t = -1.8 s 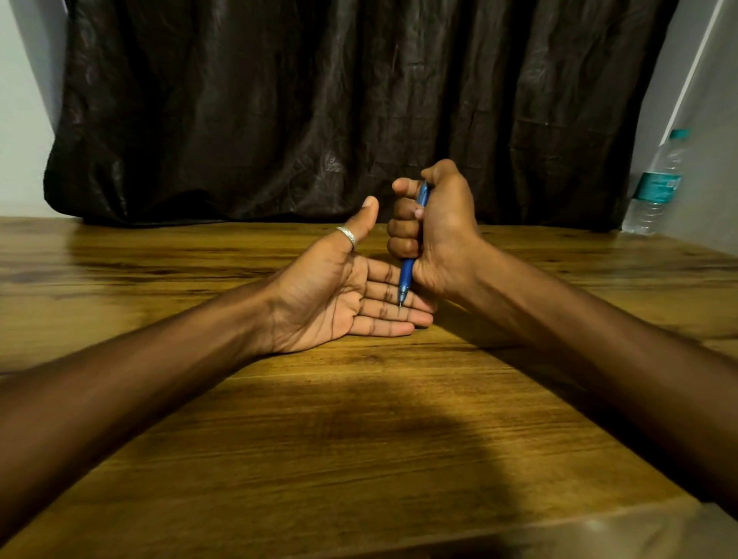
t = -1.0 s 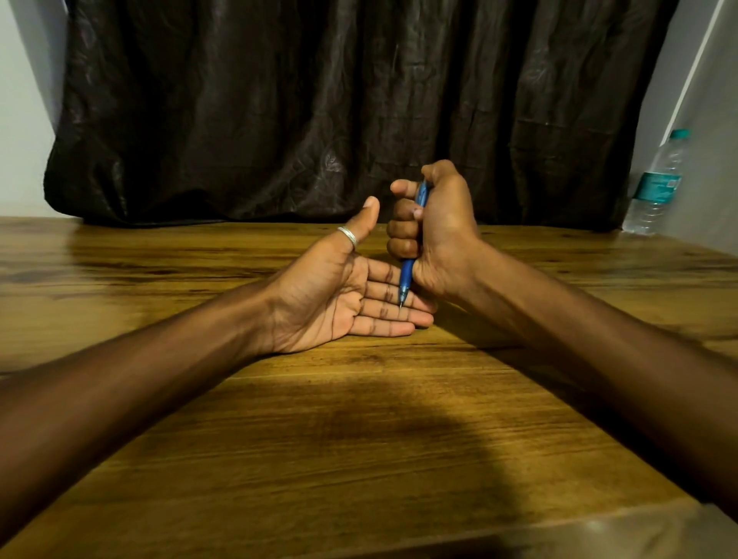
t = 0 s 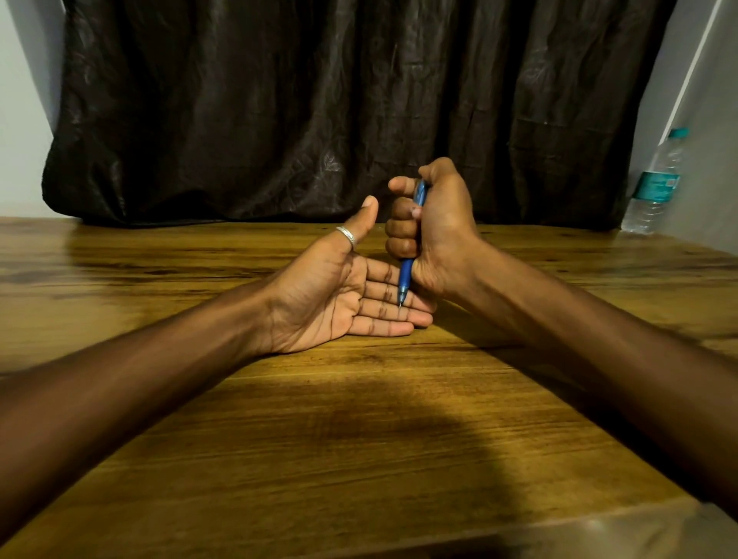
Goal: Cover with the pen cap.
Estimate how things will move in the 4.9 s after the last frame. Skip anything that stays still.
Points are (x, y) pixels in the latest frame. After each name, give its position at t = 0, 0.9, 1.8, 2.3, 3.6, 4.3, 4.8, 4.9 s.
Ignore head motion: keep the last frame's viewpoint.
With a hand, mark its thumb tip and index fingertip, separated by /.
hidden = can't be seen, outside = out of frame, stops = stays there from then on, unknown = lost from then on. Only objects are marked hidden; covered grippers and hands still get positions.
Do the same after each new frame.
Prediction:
blue click pen: (411, 243) (410, 243) (422, 231) (419, 234) (369, 211) (378, 246) (383, 275) (384, 283)
left hand: (374, 201)/(419, 293) (375, 202)/(419, 294) (411, 328)/(422, 271) (422, 314)/(429, 287) (361, 226)/(373, 233) (335, 267)/(338, 262) (351, 273)/(347, 267) (355, 274)/(352, 270)
right hand: (421, 176)/(394, 188) (420, 176)/(390, 189) (432, 166)/(407, 175) (428, 170)/(401, 178) (376, 191)/(362, 192) (363, 225)/(371, 234) (370, 267)/(380, 273) (372, 282)/(381, 281)

